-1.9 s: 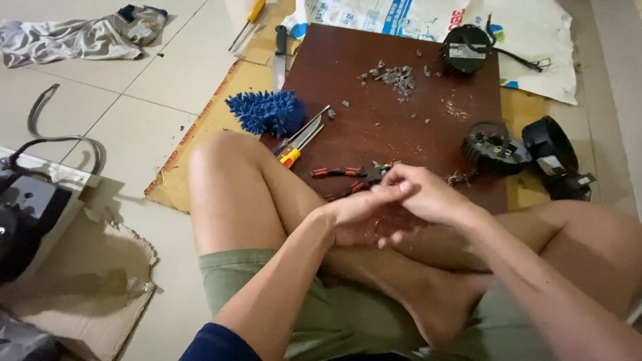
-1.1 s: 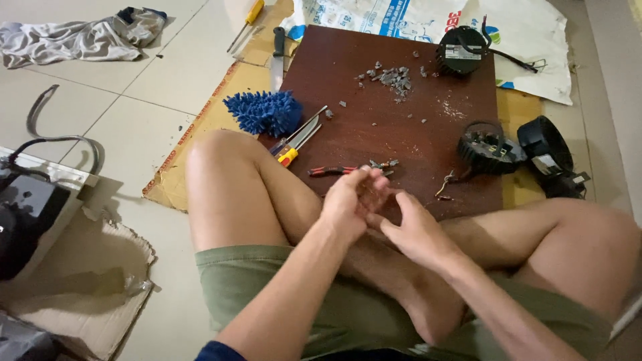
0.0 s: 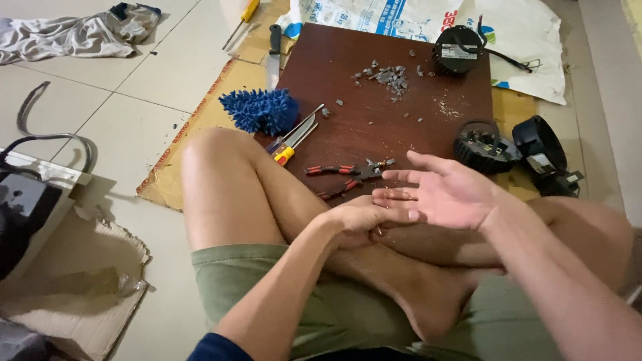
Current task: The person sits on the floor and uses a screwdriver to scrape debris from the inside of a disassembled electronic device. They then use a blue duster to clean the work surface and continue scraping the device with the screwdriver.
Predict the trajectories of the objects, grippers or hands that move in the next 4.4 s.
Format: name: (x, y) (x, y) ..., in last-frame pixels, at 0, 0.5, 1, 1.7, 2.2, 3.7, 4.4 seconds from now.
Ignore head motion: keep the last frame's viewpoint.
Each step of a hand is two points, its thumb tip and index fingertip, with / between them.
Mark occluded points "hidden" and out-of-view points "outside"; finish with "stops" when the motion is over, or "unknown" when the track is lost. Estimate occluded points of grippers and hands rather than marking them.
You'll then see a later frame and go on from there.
bunch of copper wire scraps: (379, 230) (376, 214) (386, 206) (399, 194) (381, 192) hidden hidden
left hand: (422, 218)/(408, 214) (389, 190)/(376, 195) (394, 182)/(367, 185) (417, 163)/(413, 189) (374, 170)/(381, 175) (377, 166)/(379, 171) (385, 175)/(378, 168)
right hand: (404, 155)/(381, 177) (422, 164)/(412, 173) (409, 217)/(408, 203) (413, 176)/(402, 186) (399, 210)/(395, 169) (585, 160)/(573, 176) (465, 171)/(461, 169)

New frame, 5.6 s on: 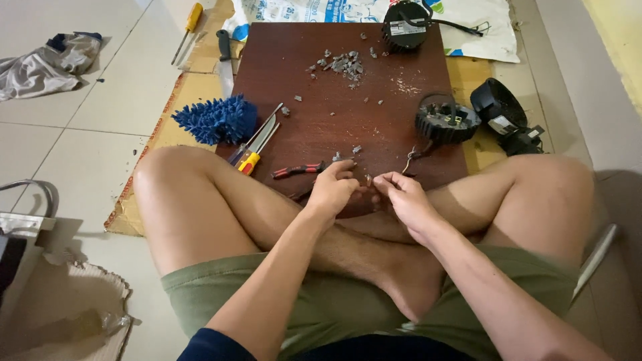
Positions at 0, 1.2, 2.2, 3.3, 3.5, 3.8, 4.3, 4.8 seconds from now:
bunch of copper wire scraps: (368, 182) (370, 185) hidden (336, 169) (348, 173) (341, 168) (344, 170) (346, 165)
left hand: (361, 186)/(356, 165) (366, 184)/(368, 179) (360, 182)/(363, 181) (340, 168)/(339, 161) (345, 175)/(346, 169) (335, 169)/(338, 168) (340, 171)/(343, 171) (343, 172)/(343, 170)
right hand: (376, 181)/(370, 183) (375, 186)/(372, 187) (401, 165)/(400, 167) (388, 153)/(381, 143) (355, 173)/(351, 172) (397, 149)/(399, 156) (464, 126)/(478, 107) (355, 162)/(351, 163)

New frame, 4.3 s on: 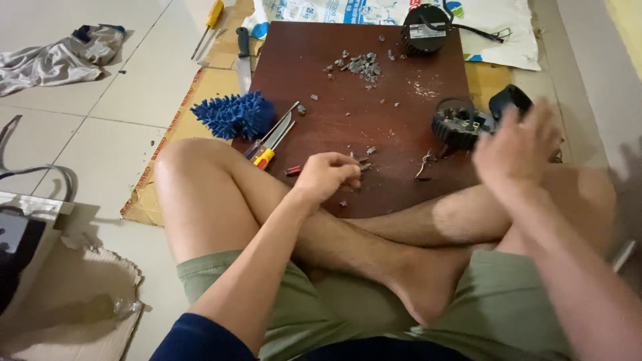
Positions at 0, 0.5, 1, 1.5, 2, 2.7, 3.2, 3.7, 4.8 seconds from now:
left hand: (355, 169)/(358, 170) (358, 171)/(357, 169) (345, 157)/(345, 154) (360, 174)/(358, 163) (358, 168)/(356, 162) (356, 167)/(360, 161) (361, 173)/(365, 165) (350, 159)/(352, 152) (365, 164)/(364, 162)
right hand: (482, 131)/(497, 112) (370, 161)/(366, 163) (546, 114)/(543, 120) (366, 170)/(362, 165) (389, 168)/(389, 176) (385, 180)/(385, 190) (388, 168)/(395, 178) (428, 162)/(440, 171) (372, 165)/(373, 169)

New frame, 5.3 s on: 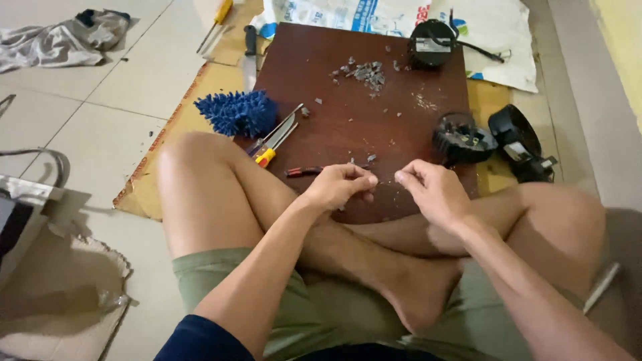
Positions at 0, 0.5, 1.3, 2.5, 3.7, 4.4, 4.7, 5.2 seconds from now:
bunch of copper wire scraps: hidden hidden hidden hidden hidden (398, 175) (380, 179) (374, 199)
left hand: (373, 182)/(373, 181) (344, 154)/(346, 158) (348, 153)/(353, 165) (366, 183)/(371, 198) (369, 185)/(373, 202) (389, 167)/(397, 182) (390, 174)/(400, 188) (400, 168)/(407, 179)
right hand: (402, 177)/(400, 181) (521, 154)/(523, 161) (422, 207)/(426, 204) (376, 180)/(385, 183) (360, 174)/(365, 192) (423, 139)/(428, 158) (387, 170)/(380, 157) (376, 198)/(374, 167)

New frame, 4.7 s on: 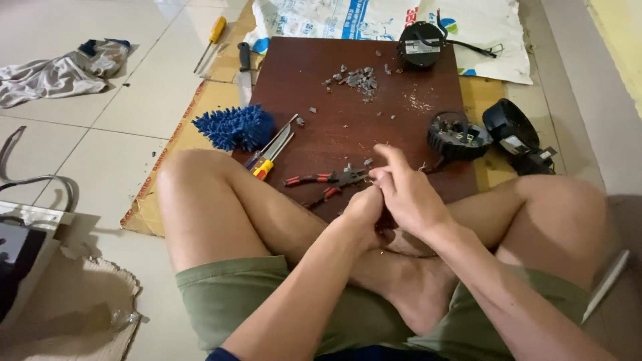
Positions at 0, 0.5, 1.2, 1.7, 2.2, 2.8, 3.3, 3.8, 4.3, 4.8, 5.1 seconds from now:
blue chenille duster: (236, 128) (236, 128) (236, 128) (236, 128) (236, 128) (236, 128) (234, 118) (348, 104) (346, 199) (320, 197) (335, 107)
red and black pliers: (331, 183) (331, 183) (331, 183) (331, 183) (344, 180) (343, 148) (288, 131) stops
bunch of copper wire scraps: (375, 183) (369, 202) (403, 199) (420, 197) hidden hidden hidden hidden hidden hidden hidden
left hand: (386, 176)/(397, 190) (393, 170)/(403, 181) (473, 197)/(420, 173) (422, 211)/(412, 206) (337, 203)/(331, 180) (337, 172)/(320, 162) (264, 130)/(257, 127) (345, 120)/(348, 114) (299, 133)/(296, 137) stops
right hand: (381, 173)/(374, 160) (368, 201)/(365, 172) (422, 175)/(418, 179) (417, 184)/(410, 193) (540, 140)/(551, 145) (525, 126)/(521, 124) (432, 161)/(431, 163) (410, 122)/(389, 143) (368, 199)/(340, 182) (344, 209)/(323, 187) (346, 128)/(334, 107)

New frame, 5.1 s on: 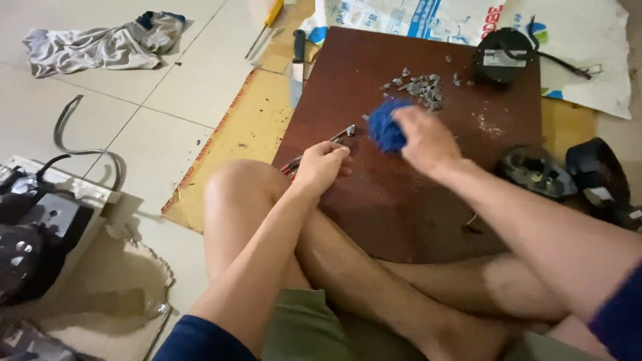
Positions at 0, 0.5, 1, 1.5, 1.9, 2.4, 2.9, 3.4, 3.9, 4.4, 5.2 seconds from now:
blue chenille duster: (391, 124) (413, 177) (403, 220) (405, 103) (392, 100) (343, 145) (265, 108) stops
open round black motor housing with circuit board: (535, 174) (535, 174) (535, 174) (535, 174) (535, 174) (535, 174) (527, 179) (481, 203) (478, 204) (471, 211) (481, 217)
dark purple-handled screwdriver: (326, 141) (326, 141) (326, 141) (326, 141) (326, 141) (326, 141) (326, 141) (326, 141) (324, 143) (317, 134) (424, 251)
left hand: (346, 150)/(347, 151) (357, 158)/(356, 158) (362, 157)/(361, 159) (351, 153)/(351, 153) (352, 153)/(352, 154) (366, 125)/(342, 134) (350, 155)/(338, 153) (336, 183)/(320, 180) (315, 163)/(297, 163) (303, 142)/(298, 142) (406, 255)/(413, 251)
right hand: (401, 150)/(391, 124) (437, 176)/(431, 168) (410, 256)/(399, 220) (408, 110)/(403, 88) (394, 107)/(389, 103) (408, 116)/(388, 119) (535, 178)/(538, 198) (493, 210)/(516, 187) (481, 204)/(508, 200) (477, 208)/(497, 203) (488, 217)/(508, 187)

